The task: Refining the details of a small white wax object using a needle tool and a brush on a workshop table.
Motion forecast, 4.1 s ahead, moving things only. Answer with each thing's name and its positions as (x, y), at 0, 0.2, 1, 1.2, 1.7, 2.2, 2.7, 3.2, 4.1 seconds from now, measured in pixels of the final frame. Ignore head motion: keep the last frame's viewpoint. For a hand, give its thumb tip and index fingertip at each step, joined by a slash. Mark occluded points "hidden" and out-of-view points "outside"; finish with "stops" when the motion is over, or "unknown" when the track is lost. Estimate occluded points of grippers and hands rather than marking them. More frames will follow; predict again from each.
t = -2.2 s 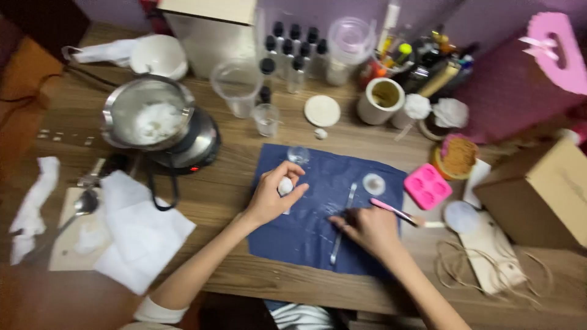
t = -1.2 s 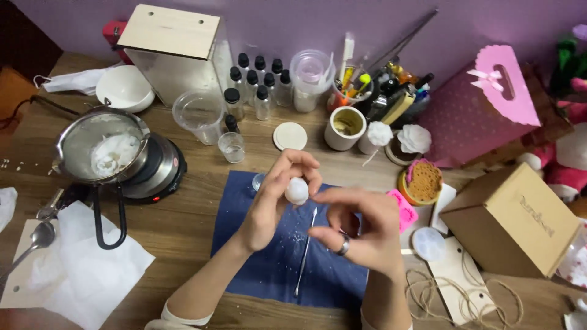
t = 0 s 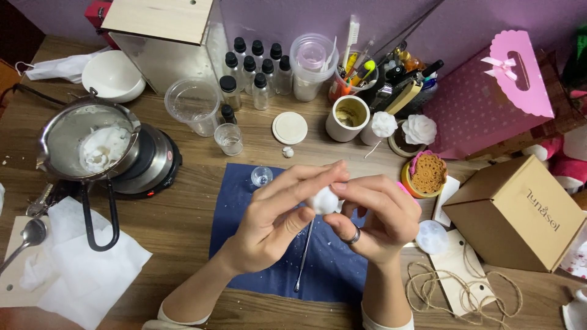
small white wax figure: (323, 200) (318, 202) (324, 211) (324, 210) (323, 215) (328, 211) (323, 203) (323, 208) (324, 217)
left hand: (309, 213)/(336, 172) (319, 224)/(326, 183) (315, 224)/(324, 206) (308, 227)/(323, 208) (313, 231)/(323, 210) (318, 223)/(325, 204) (317, 212)/(324, 211) (318, 216)/(326, 198) (315, 230)/(319, 219)
right hand: (329, 219)/(339, 189) (332, 223)/(342, 192) (342, 231)/(349, 212) (339, 228)/(348, 212) (339, 232)/(344, 213) (340, 225)/(347, 210) (338, 217)/(348, 204) (337, 220)/(344, 210) (336, 230)/(346, 215)

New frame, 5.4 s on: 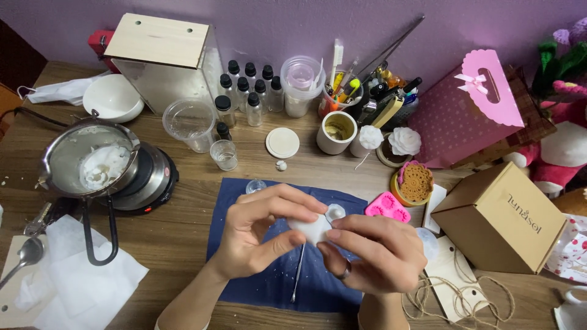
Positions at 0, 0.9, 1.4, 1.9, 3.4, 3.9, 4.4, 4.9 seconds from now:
small white wax figure: (311, 228) (315, 227) (310, 230) (310, 234) (313, 218) (312, 215) (312, 224) (316, 223)
left hand: (305, 236)/(313, 221) (312, 238)/(315, 222) (301, 244)/(308, 231) (310, 255)/(312, 224) (300, 227)/(309, 223) (297, 225)/(313, 212) (293, 227)/(315, 216) (303, 226)/(311, 214)
right hand: (322, 244)/(332, 234) (328, 242)/(333, 226) (321, 242)/(331, 227) (324, 244)/(331, 227) (344, 238)/(347, 211) (325, 235)/(328, 200) (325, 240)/(324, 207) (333, 235)/(324, 207)

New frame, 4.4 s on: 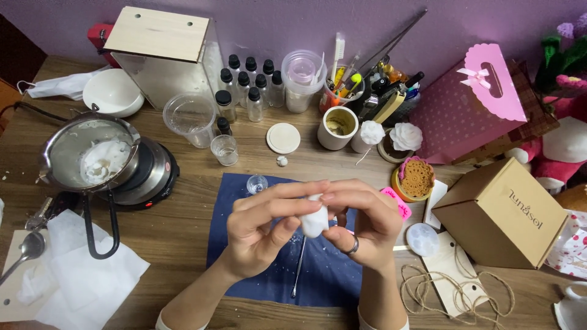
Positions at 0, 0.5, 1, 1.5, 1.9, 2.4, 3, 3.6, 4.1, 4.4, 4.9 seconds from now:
small white wax figure: (315, 217) (319, 217) (311, 222) (315, 224) (314, 228) (314, 228) (314, 228) (312, 224) (321, 223) (322, 226) (314, 230)
left hand: (295, 220)/(317, 210) (305, 220)/(313, 208) (301, 222)/(310, 210) (307, 227)/(306, 216) (302, 236)/(310, 214) (300, 239)/(310, 209) (303, 233)/(305, 217) (298, 225)/(305, 204) (314, 240)/(325, 218) (319, 241)/(322, 216) (309, 252)/(318, 215)
right hand: (327, 234)/(327, 201) (336, 229)/(326, 201) (328, 234)/(323, 207) (327, 236)/(325, 213) (334, 240)/(324, 210) (330, 237)/(323, 207) (328, 239)/(319, 211) (325, 239)/(320, 207) (336, 234)/(329, 205) (348, 239)/(331, 207) (324, 250)/(326, 235)

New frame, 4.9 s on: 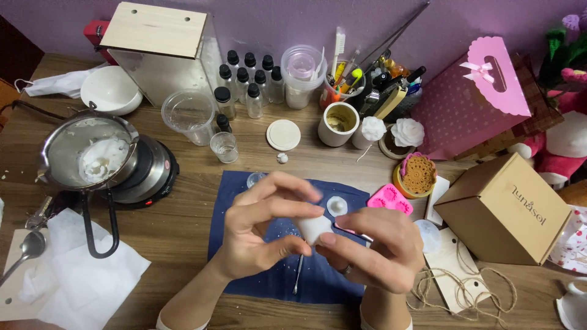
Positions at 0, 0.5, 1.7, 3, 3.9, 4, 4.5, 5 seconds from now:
small white wax figure: (314, 228) (316, 234) (325, 224) (327, 241) (322, 227) (321, 227) (317, 229) (319, 233)
left hand: (309, 251)/(318, 214) (313, 252)/(321, 224) (318, 235)/(320, 222) (327, 255)/(334, 239) (310, 236)/(316, 218) (318, 244)/(317, 217) (315, 244)/(314, 222) (314, 247)/(314, 227)
right hand: (324, 248)/(327, 234) (330, 255)/(330, 240) (332, 233)/(343, 220) (340, 255)/(344, 247) (335, 251)/(342, 238) (335, 248)/(339, 238) (332, 246)/(339, 232) (335, 254)/(333, 244)

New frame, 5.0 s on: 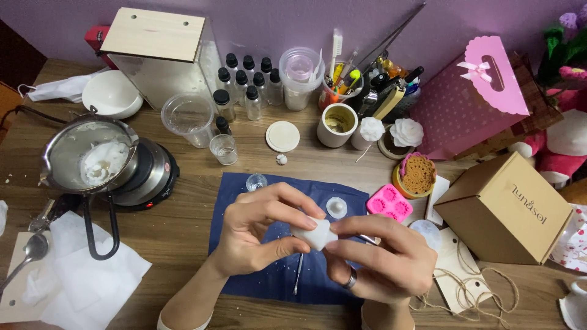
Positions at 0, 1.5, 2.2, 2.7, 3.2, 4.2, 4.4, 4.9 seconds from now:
small white wax figure: (315, 234) (313, 228) (311, 230) (306, 231) (306, 224) (304, 225) (303, 190) (306, 193)
left hand: (310, 247)/(309, 227) (309, 248)/(312, 227) (317, 254)/(317, 222) (315, 244)/(315, 226) (314, 245)/(315, 213) (296, 240)/(303, 211) (293, 201)/(297, 176) (294, 206)/(299, 178)
right hand: (331, 254)/(330, 244) (324, 248)/(318, 243) (324, 239)/(320, 239) (318, 247)/(319, 239) (319, 243)/(326, 225) (308, 243)/(332, 213) (305, 239)/(331, 204) (307, 212)/(324, 183)

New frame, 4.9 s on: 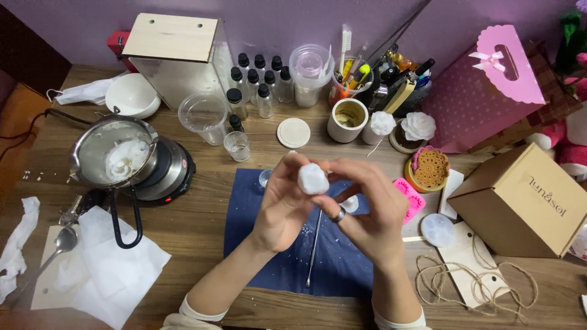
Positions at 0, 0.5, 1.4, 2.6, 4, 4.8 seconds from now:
small white wax figure: (313, 180) (320, 212) (320, 211) (321, 213) (319, 216) (321, 208)
left hand: (301, 192)/(306, 166) (306, 225)/(319, 193) (307, 217)/(307, 206) (305, 218)/(305, 208) (307, 230)/(307, 217) (305, 214)/(310, 210)
right hand: (313, 197)/(329, 169) (323, 228)/(338, 200) (327, 228)/(331, 203) (325, 230)/(328, 212) (319, 232)/(322, 210) (325, 222)/(322, 199)

